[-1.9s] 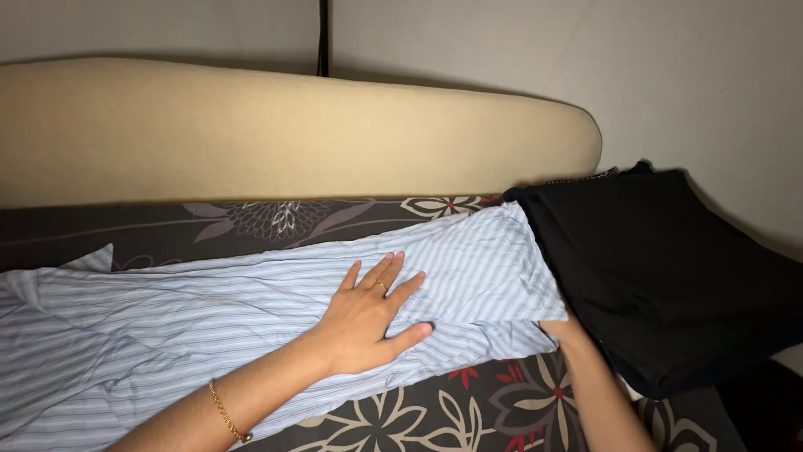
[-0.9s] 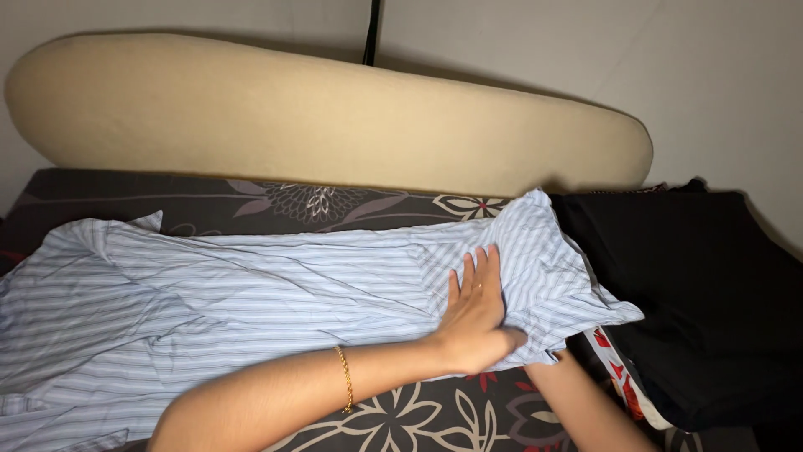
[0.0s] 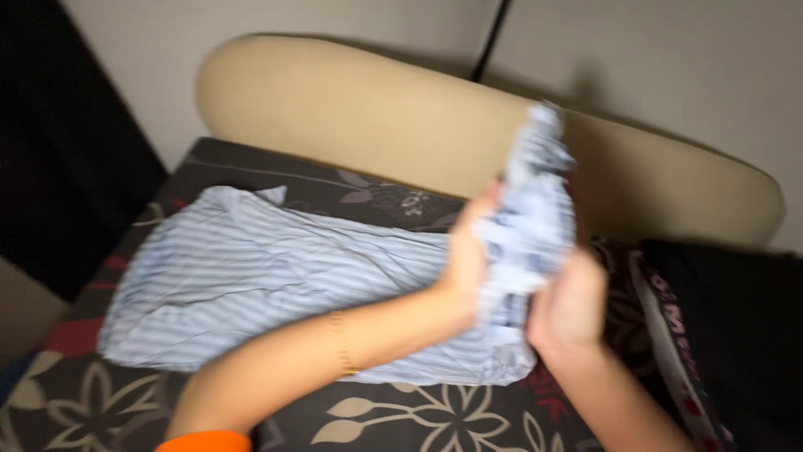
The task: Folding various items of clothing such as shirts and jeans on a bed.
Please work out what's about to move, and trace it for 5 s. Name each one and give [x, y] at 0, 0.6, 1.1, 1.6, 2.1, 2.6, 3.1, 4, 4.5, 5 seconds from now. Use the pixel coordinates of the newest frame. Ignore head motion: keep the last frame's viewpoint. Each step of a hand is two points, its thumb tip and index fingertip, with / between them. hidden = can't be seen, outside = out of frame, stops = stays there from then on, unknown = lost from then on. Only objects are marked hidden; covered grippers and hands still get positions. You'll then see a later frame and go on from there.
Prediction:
light blue striped collared shirt: [364, 289] [282, 283] [279, 285] [278, 308] [274, 290] [266, 285] [271, 292] [260, 282] [462, 197] [420, 290]
left hand: [491, 187]/[519, 199] [132, 247]/[185, 223] [127, 243]/[194, 226] [160, 228]/[140, 178] [214, 241]/[184, 250] [246, 240]/[208, 182] [268, 275]/[233, 215] [288, 324]/[279, 283] [407, 252]/[423, 211] [310, 244]/[307, 210]
right hand: [558, 235]/[547, 185] [160, 297]/[187, 223] [178, 282]/[217, 211] [313, 226]/[297, 186] [302, 206]/[274, 180] [299, 201]/[280, 171] [316, 291]/[324, 232] [364, 277]/[373, 230] [429, 294]/[402, 264] [456, 356]/[448, 289]

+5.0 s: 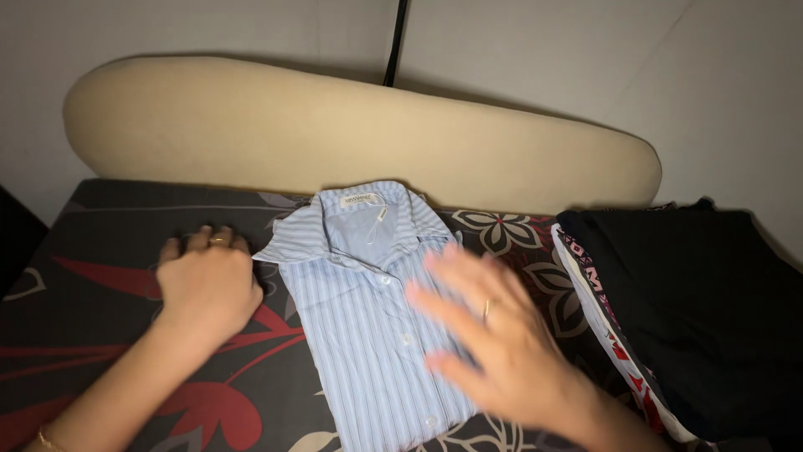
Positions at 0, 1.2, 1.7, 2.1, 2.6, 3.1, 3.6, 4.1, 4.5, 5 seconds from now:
light blue striped collared shirt: [376, 308] [383, 310] [449, 286] [719, 276] [707, 310] [761, 305] stops
left hand: [248, 278]/[237, 241] [312, 278]/[312, 279] [391, 258]/[384, 194] [677, 222]/[648, 191] [651, 267]/[611, 216] [688, 260]/[667, 167] [712, 311]/[712, 254] outside outside outside
right hand: [426, 367]/[405, 300] [442, 255]/[448, 254] [600, 272]/[587, 226] outside outside/[802, 224] [800, 224]/outside [759, 256]/[750, 218] outside outside outside

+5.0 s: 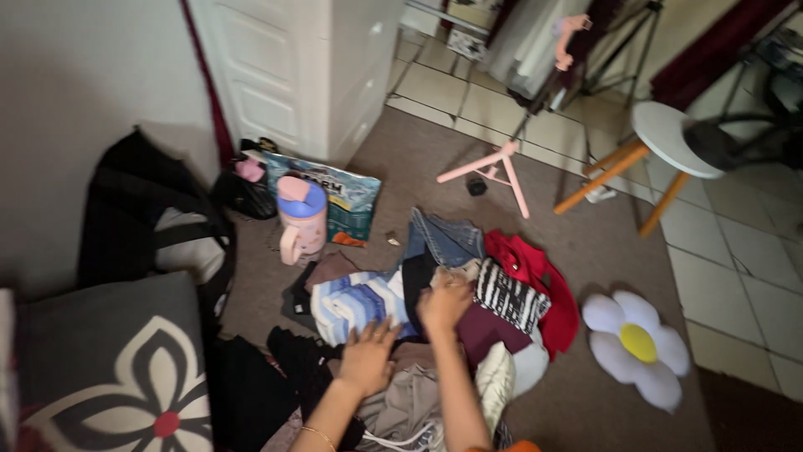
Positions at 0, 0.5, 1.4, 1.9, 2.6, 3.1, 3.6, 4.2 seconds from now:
black and white zebra-print garment: [512, 296] [483, 284] hidden hidden hidden hidden hidden hidden
left hand: [389, 367]/[393, 326] [411, 319]/[401, 307] unknown
right hand: [426, 291]/[441, 269] [460, 286]/[472, 282] outside unknown

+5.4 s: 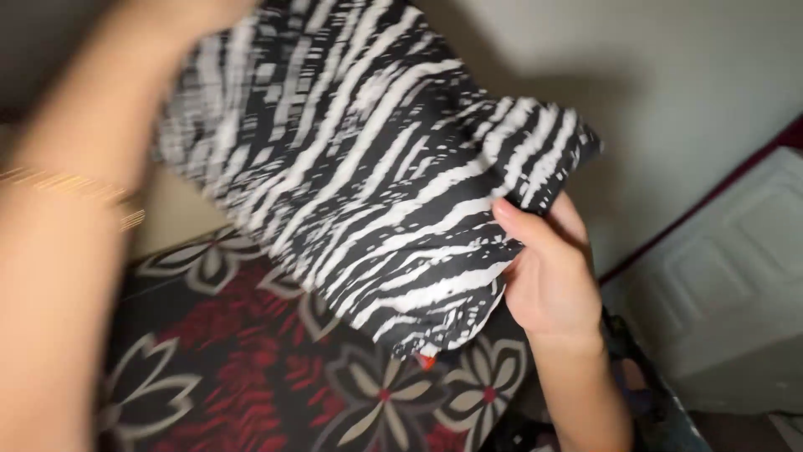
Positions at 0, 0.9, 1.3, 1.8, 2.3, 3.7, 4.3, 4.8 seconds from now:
black and white zebra-print garment: [370, 176] [428, 192] [438, 188] [440, 147] stops
right hand: [503, 212]/[497, 162] [501, 287]/[485, 241] [546, 273]/[535, 272] [487, 190]/[497, 134] [493, 264]/[506, 209] outside outside outside

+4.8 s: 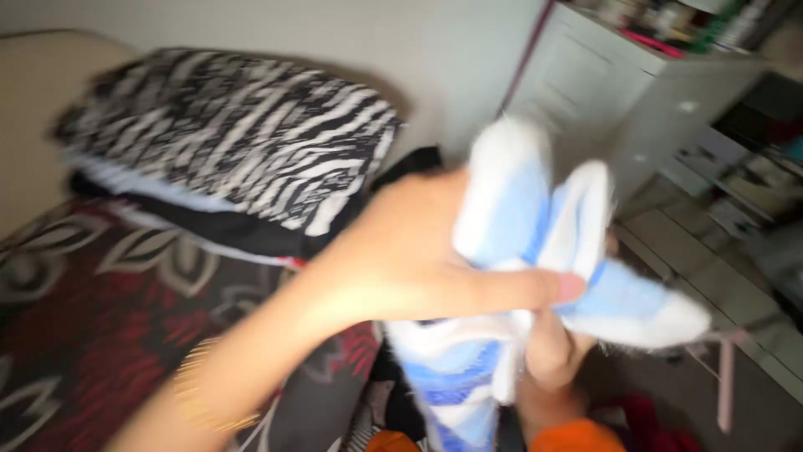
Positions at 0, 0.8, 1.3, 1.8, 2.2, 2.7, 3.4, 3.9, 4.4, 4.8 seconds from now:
blue and white wavy knit sweater: [514, 282] outside outside outside outside outside outside outside outside outside
left hand: [556, 309]/[563, 249] outside unknown
right hand: [530, 288]/[557, 233] outside outside unknown

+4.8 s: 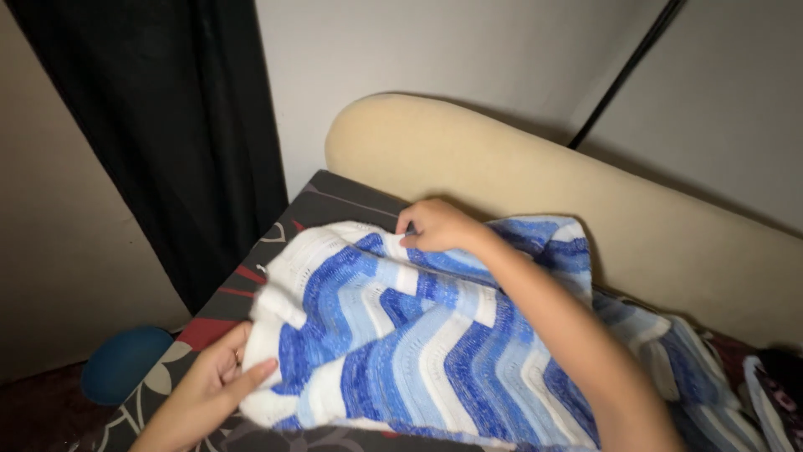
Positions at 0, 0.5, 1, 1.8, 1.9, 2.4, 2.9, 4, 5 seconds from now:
blue and white wavy knit sweater: [452, 339] [457, 344] [489, 329] [502, 352] [502, 352] [516, 341] [495, 333] [521, 379] [521, 379]
left hand: [275, 364]/[288, 337] [309, 383]/[305, 307] [322, 344]/[345, 292] [306, 395]/[290, 309] [374, 438]/[383, 344] [468, 435]/[500, 407] unknown
right hand: [402, 248]/[398, 230] [375, 238]/[371, 218] [625, 148]/[616, 144] [537, 297]/[523, 240] [588, 381]/[570, 303] [703, 451]/[708, 447] outside outside outside

